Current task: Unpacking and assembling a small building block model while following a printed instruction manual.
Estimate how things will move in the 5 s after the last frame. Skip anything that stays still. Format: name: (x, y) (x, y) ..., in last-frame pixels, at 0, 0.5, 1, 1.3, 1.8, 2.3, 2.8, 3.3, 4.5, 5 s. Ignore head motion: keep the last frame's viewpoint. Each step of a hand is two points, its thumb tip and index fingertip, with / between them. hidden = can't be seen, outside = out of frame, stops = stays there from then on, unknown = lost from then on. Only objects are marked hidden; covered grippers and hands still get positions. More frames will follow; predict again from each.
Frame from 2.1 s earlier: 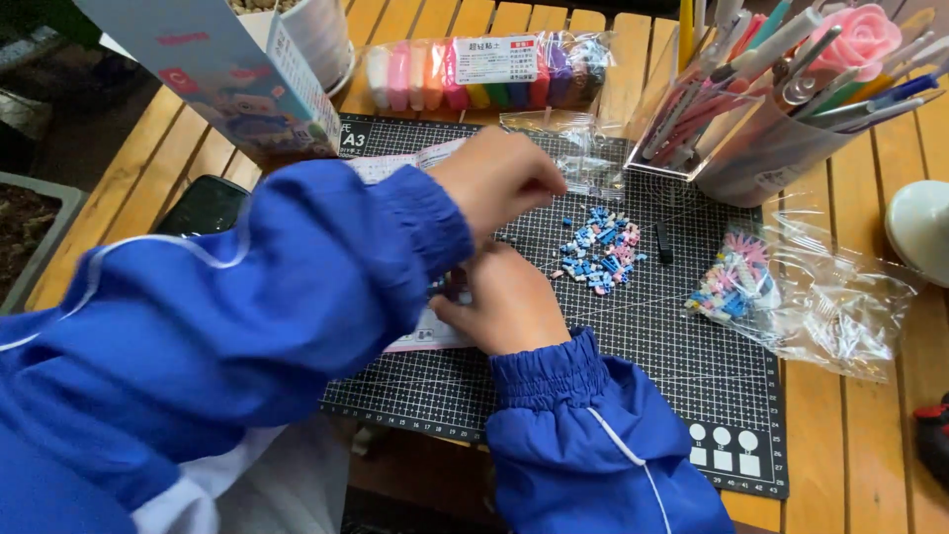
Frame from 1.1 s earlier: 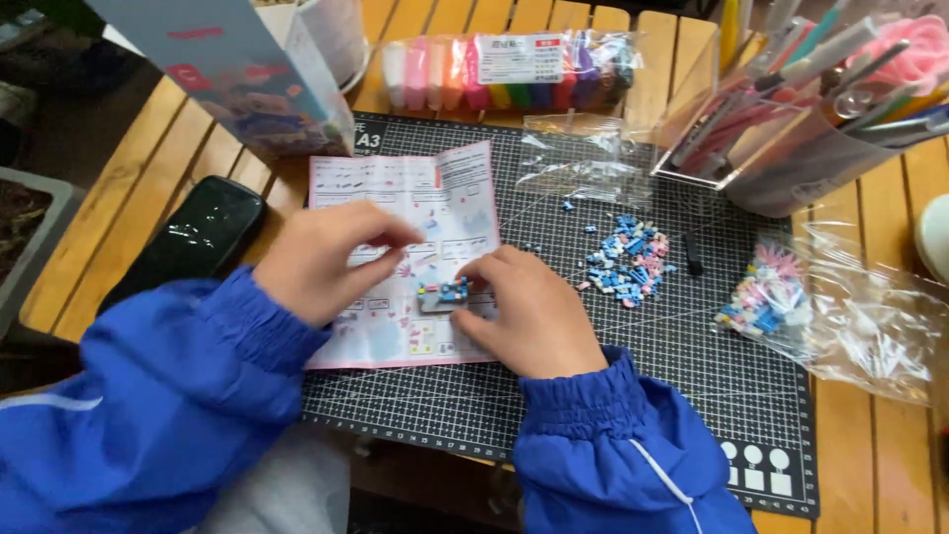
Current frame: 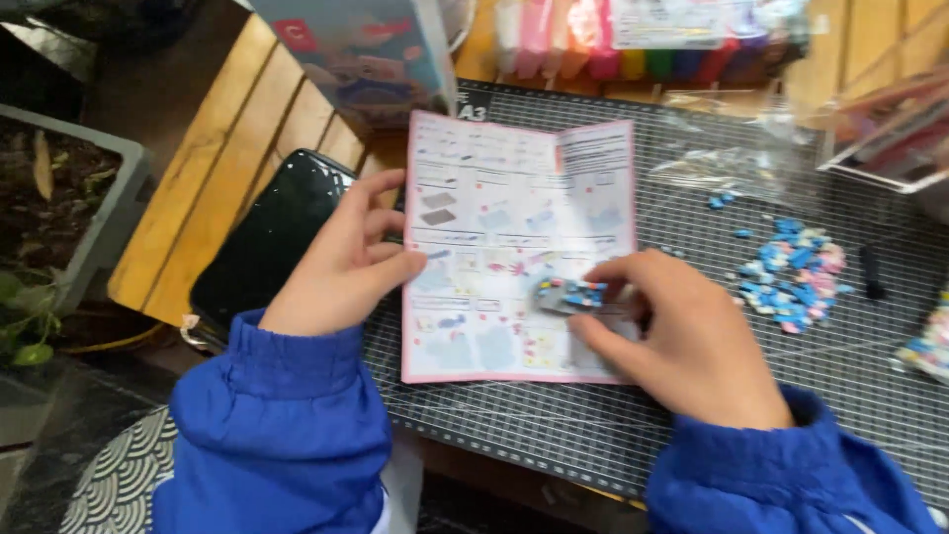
right hand: (581, 328)/(593, 285) (589, 314)/(606, 272) (586, 319)/(607, 276) (567, 332)/(580, 288) (853, 323)/(851, 309) (819, 311)/(809, 300) (795, 298)/(790, 299) (681, 268)/(692, 269) (873, 329)/(859, 323) (877, 340)/(857, 319)

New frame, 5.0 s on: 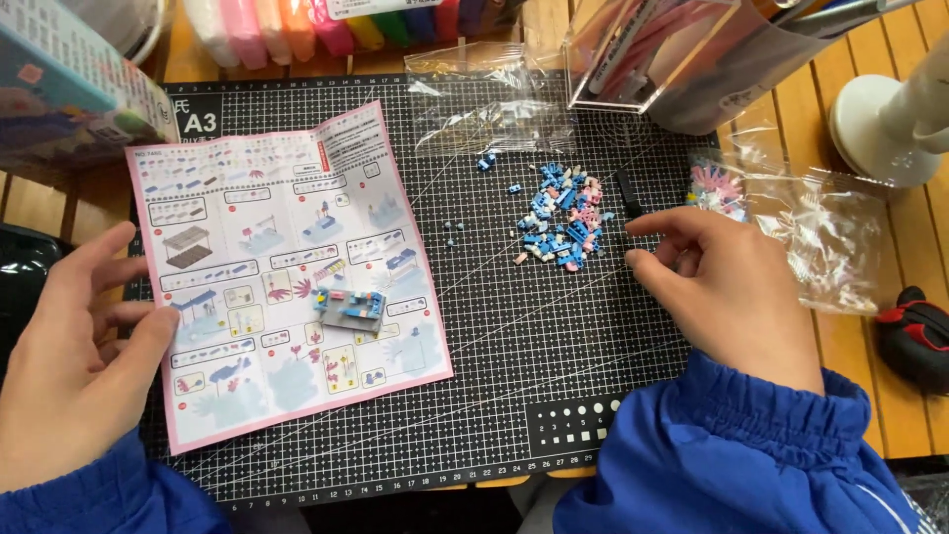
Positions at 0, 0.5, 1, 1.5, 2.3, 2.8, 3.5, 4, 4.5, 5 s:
left hand: (167, 315)/(120, 234) (169, 313)/(124, 234) (166, 313)/(126, 234) (166, 313)/(132, 234) (171, 312)/(137, 231) stops
right hand: (639, 257)/(625, 240) (620, 231)/(602, 180) (622, 217)/(588, 186) (593, 229)/(540, 216) (548, 257)/(534, 246) (540, 251)/(539, 250) (548, 239)/(552, 244) (569, 221)/(564, 226) (551, 232)/(542, 232) (544, 245)/(543, 244)

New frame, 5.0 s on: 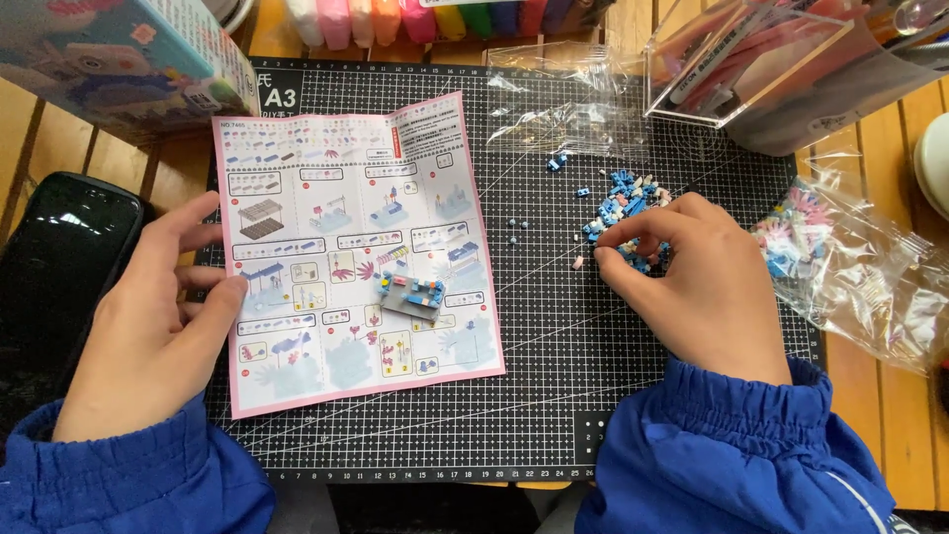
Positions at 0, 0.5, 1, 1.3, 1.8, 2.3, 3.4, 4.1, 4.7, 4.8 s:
tiny translucent block piece: hidden (591, 246) (517, 242) (523, 242) (523, 240) hidden hidden hidden hidden hidden
left hand: (234, 281)/(216, 198) (232, 281)/(216, 196) (235, 282)/(221, 199) (232, 283)/(219, 198) (230, 286)/(223, 199) (231, 286)/(210, 196) (223, 292)/(199, 190) stops
right hand: (608, 253)/(605, 253) (602, 244)/(605, 253) (526, 251)/(526, 237) (532, 247)/(533, 238) (531, 244)/(539, 237) (473, 301)/(481, 241) (427, 339)/(431, 279) (426, 337)/(427, 284) (428, 339)/(423, 286) (429, 345)/(428, 277)

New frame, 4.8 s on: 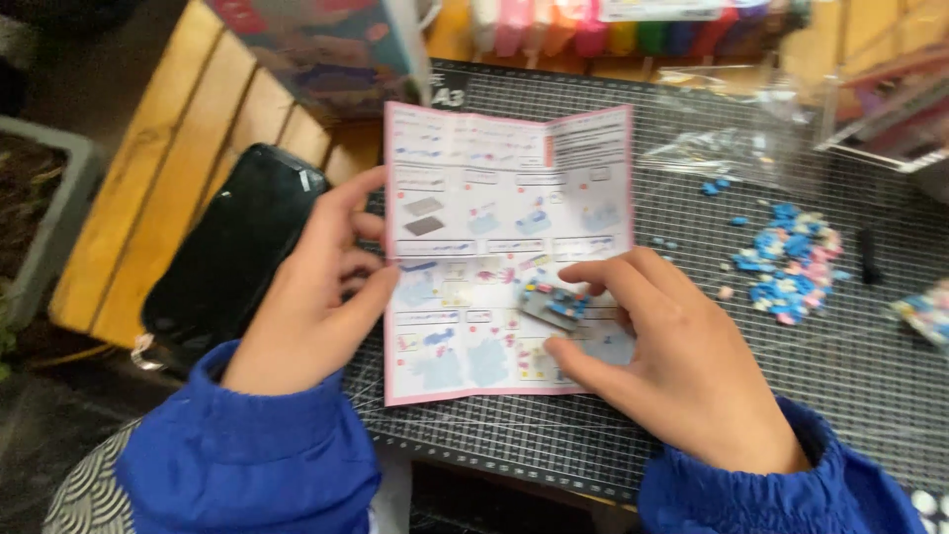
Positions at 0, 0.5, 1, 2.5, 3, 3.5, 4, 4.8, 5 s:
pink-bordered instruction sheet: (509, 252) (487, 259) (478, 261) (482, 262) (474, 264) (474, 276) (471, 281) (479, 278) (479, 279)
left hand: (394, 273)/(388, 176) (391, 272)/(375, 173) (384, 271)/(366, 177) (383, 277)/(366, 179) (381, 277)/(365, 183) (386, 269)/(367, 178) (388, 269)/(373, 178) (398, 266)/(387, 177) (397, 267)/(387, 178)
right hand: (562, 347)/(568, 282) (866, 324)/(849, 304) (864, 312)/(846, 285) (836, 286)/(806, 257) (902, 295)/(861, 253) (908, 299)/(882, 257) (891, 296)/(871, 246) (861, 288)/(831, 241) (830, 297)/(814, 238)

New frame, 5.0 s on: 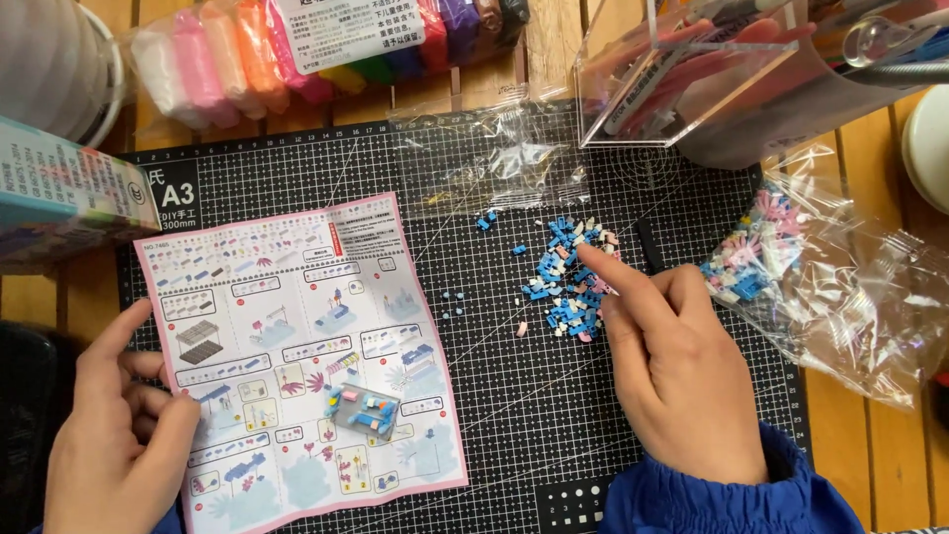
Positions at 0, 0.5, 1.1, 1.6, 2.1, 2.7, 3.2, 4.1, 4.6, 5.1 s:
pink-bordered instruction sheet: (300, 365) (326, 351) (258, 377) (179, 455) (294, 445) (302, 441) (301, 443) outside outside outside
partly built block model on grey base: (365, 411) (365, 411) (420, 401) (449, 405) stops
left hand: (180, 402)/(140, 303) (184, 414)/(132, 325) (66, 482)/outside outside outside outside outside outside outside outside
right hand: (609, 309)/(592, 243) (422, 432)/(428, 346) (423, 432)/(445, 374) (359, 486)/(400, 379) (455, 412)/(464, 308) (459, 407)/(466, 302) (463, 405)/(466, 308) outside outside outside

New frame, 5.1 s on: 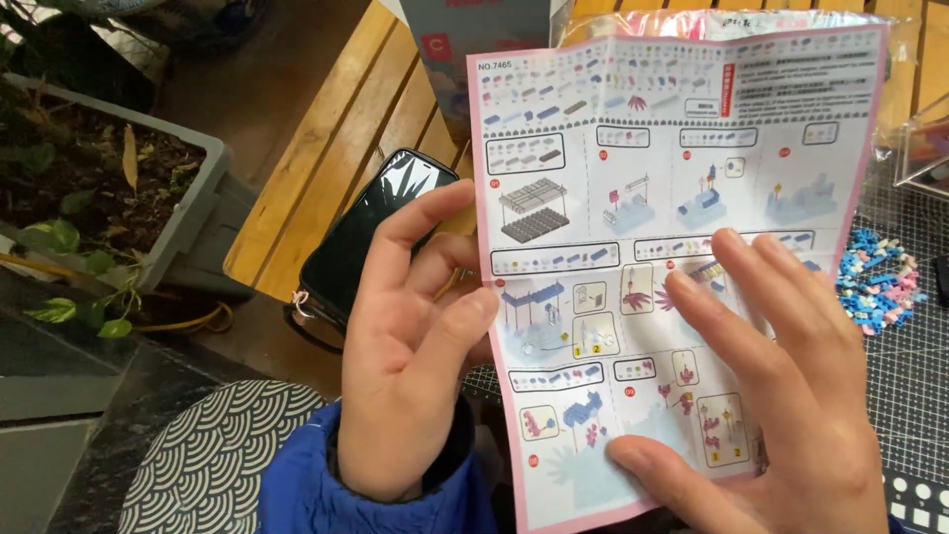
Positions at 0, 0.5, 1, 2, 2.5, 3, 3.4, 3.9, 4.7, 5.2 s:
pink-bordered instruction sheet: (660, 274) (688, 250) (690, 251) (503, 249) (512, 253) (524, 257) stops
clear plastic bag of blocks: outside outside outside outside outside outside (901, 343) (544, 230) (541, 233) (564, 239)
left hand: (488, 290)/(465, 196) (484, 286)/(471, 190) (484, 287)/(474, 190) (423, 243)/(418, 188) unknown
right hand: (618, 439)/(686, 289) (586, 441)/(690, 305) (584, 440)/(696, 312) outside outside outside outside outside (914, 275)/(895, 271) (881, 270)/(871, 264)

